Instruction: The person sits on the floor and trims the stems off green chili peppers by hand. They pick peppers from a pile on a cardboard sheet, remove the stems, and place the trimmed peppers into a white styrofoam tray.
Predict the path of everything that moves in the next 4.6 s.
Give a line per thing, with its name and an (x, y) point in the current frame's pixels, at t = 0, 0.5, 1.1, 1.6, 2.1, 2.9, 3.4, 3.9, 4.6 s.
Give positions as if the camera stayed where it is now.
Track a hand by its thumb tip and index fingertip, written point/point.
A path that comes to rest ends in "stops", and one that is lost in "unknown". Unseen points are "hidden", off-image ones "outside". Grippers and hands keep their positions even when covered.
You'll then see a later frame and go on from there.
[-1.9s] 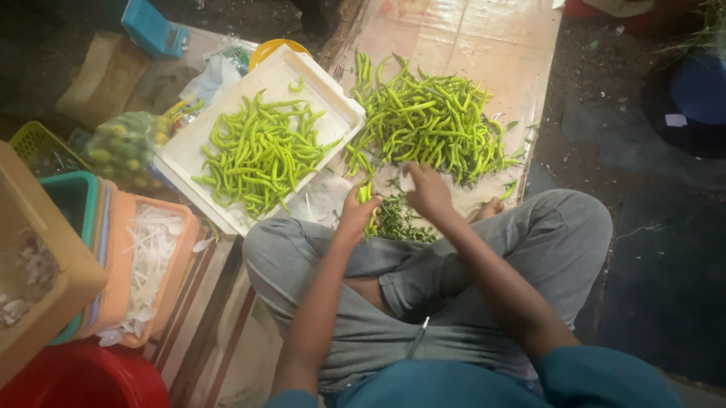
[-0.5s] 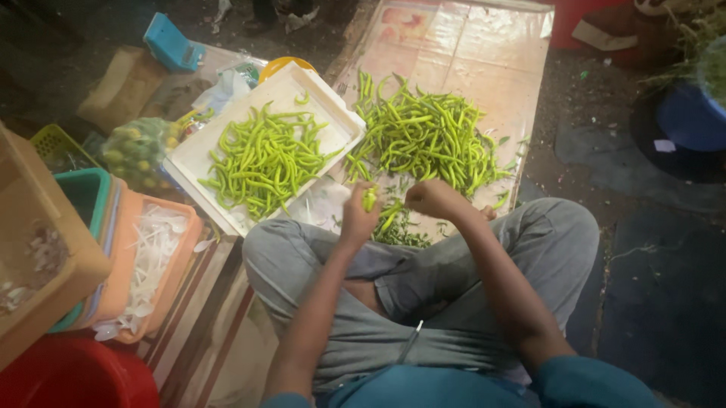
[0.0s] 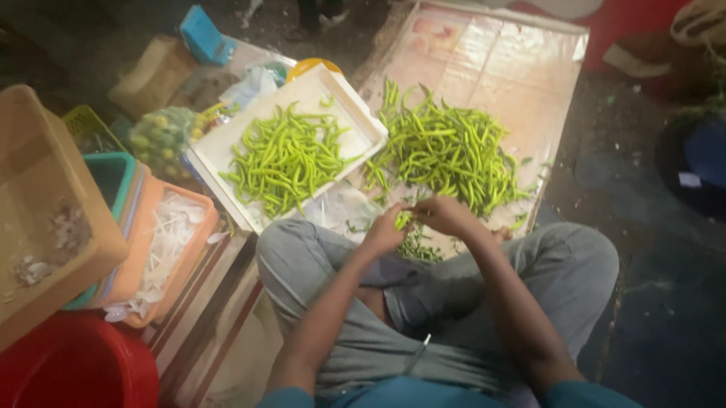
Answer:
handful of green chili peppers: (402, 220) (403, 220) (346, 197) hidden hidden hidden hidden hidden hidden
left hand: (414, 226)/(411, 204) (411, 239)/(395, 192) (346, 171)/(347, 171) (299, 157)/(286, 156) (397, 192)/(388, 175) (405, 229)/(402, 236) (393, 230)/(387, 236) (341, 161)/(318, 137) (403, 215)/(406, 215)
right hand: (417, 217)/(416, 213) (416, 229)/(425, 227) (433, 233)/(428, 218) (432, 234)/(431, 222) (429, 212)/(429, 209) (420, 226)/(416, 232) (400, 233)/(411, 230) (405, 244)/(402, 237) (410, 212)/(423, 202)

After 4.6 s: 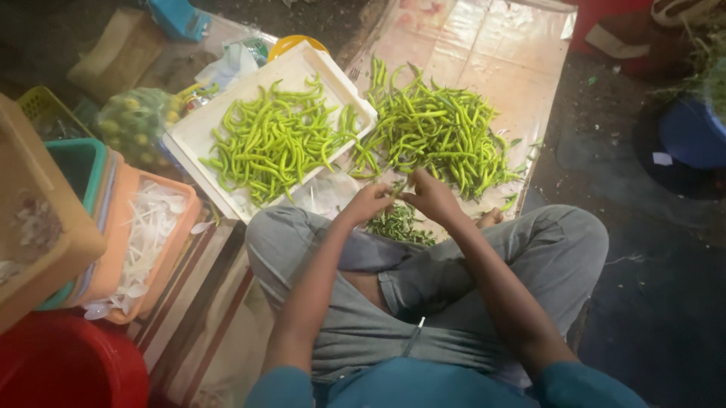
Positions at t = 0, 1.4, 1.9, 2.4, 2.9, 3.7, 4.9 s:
green chili pepper: hidden hidden (388, 184) (390, 207) (382, 215) hidden hidden
left hand: (394, 199)/(396, 199) (346, 168)/(347, 159) (396, 184)/(396, 179) (391, 198)/(398, 201) (384, 201)/(386, 208) (394, 193)/(396, 195) (302, 135)/(260, 125)
right hand: (401, 196)/(414, 186) (434, 201)/(443, 186) (404, 196)/(402, 196) (409, 208)/(413, 206) (408, 203)/(412, 202) (409, 198)/(408, 204) (425, 189)/(431, 176)

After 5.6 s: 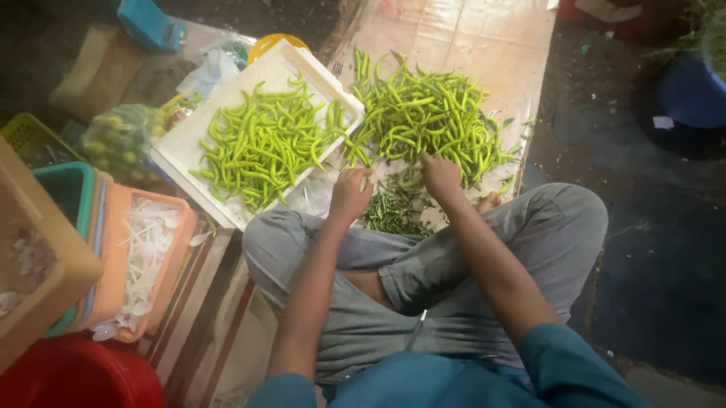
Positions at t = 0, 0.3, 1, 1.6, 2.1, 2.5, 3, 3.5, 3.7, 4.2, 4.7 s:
green chili pepper: hidden hidden hidden hidden hidden hidden (384, 186) (391, 195) (391, 199) (366, 173) hidden
left hand: (372, 183)/(370, 173) (376, 176)/(376, 161) (384, 188)/(381, 181) (361, 177)/(358, 175) (363, 172)/(357, 156) (392, 191)/(394, 185) (369, 180)/(355, 151) (395, 198)/(393, 203) (396, 195)/(393, 199) (374, 176)/(374, 179) (384, 198)/(384, 201)
right hand: (427, 162)/(422, 155) (388, 178)/(395, 175) (399, 185)/(406, 188) (411, 178)/(421, 177) (411, 195)/(417, 195) (392, 204)/(391, 198) (401, 194)/(402, 197) (400, 195)/(403, 193) (398, 191)/(406, 192) (428, 187)/(434, 185) (392, 200)/(392, 197)

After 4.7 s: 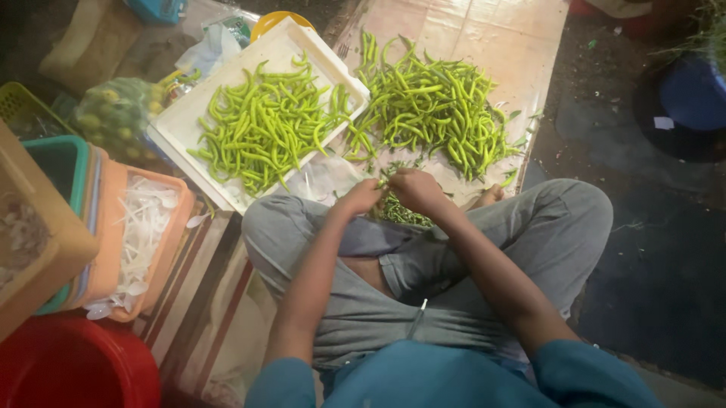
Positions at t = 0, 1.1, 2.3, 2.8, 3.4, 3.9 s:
left hand: (384, 187)/(384, 190) (383, 170)/(383, 171) (351, 170)/(351, 170) (343, 155)/(311, 119) (376, 176)/(377, 162) (400, 186)/(395, 183)
right hand: (393, 189)/(393, 186) (401, 171)/(401, 175) (404, 183)/(411, 178) (393, 178)/(388, 156) (383, 177)/(383, 176) (408, 180)/(414, 181)

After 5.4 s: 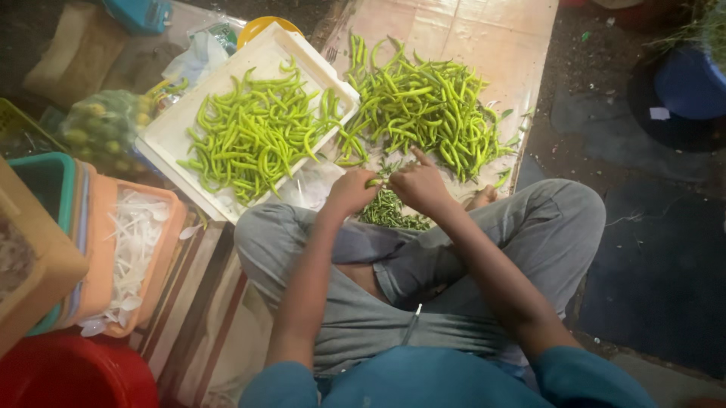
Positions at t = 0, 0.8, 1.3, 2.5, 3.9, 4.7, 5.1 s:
green chili pepper: hidden hidden hidden (409, 169) (389, 180) hidden hidden
left hand: (380, 186)/(374, 185) (295, 107)/(249, 73) (347, 165)/(337, 154) (405, 177)/(402, 169) (390, 181)/(389, 181) (356, 173)/(345, 158) (382, 177)/(383, 168)
right hand: (390, 187)/(398, 188) (334, 100)/(336, 93) (363, 160)/(370, 149) (420, 164)/(418, 172) (393, 179)/(404, 182) (394, 197)/(398, 197) (394, 174)/(394, 173)

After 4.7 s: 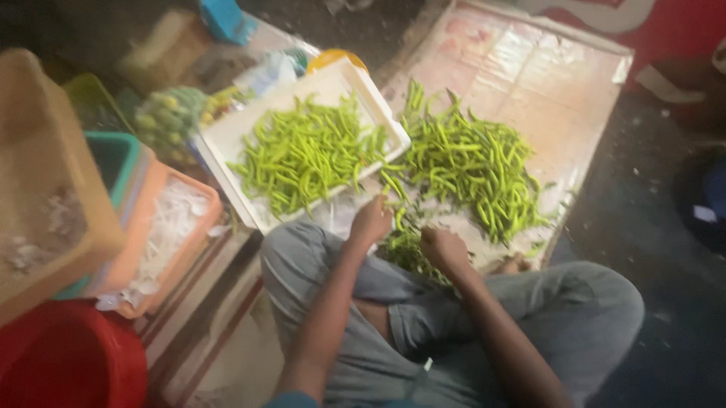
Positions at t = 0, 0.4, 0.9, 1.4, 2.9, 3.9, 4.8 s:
left hand: (391, 208)/(384, 191) (416, 218)/(419, 209) (406, 206)/(409, 207) (407, 216)/(411, 211) (381, 192)/(379, 183) (430, 240)/(429, 236) (426, 229)/(426, 228)
right hand: (423, 240)/(427, 240) (429, 218)/(429, 217) (421, 222)/(412, 223) (428, 224)/(424, 234) (398, 197)/(403, 191) (435, 241)/(447, 245) (434, 228)/(443, 232)

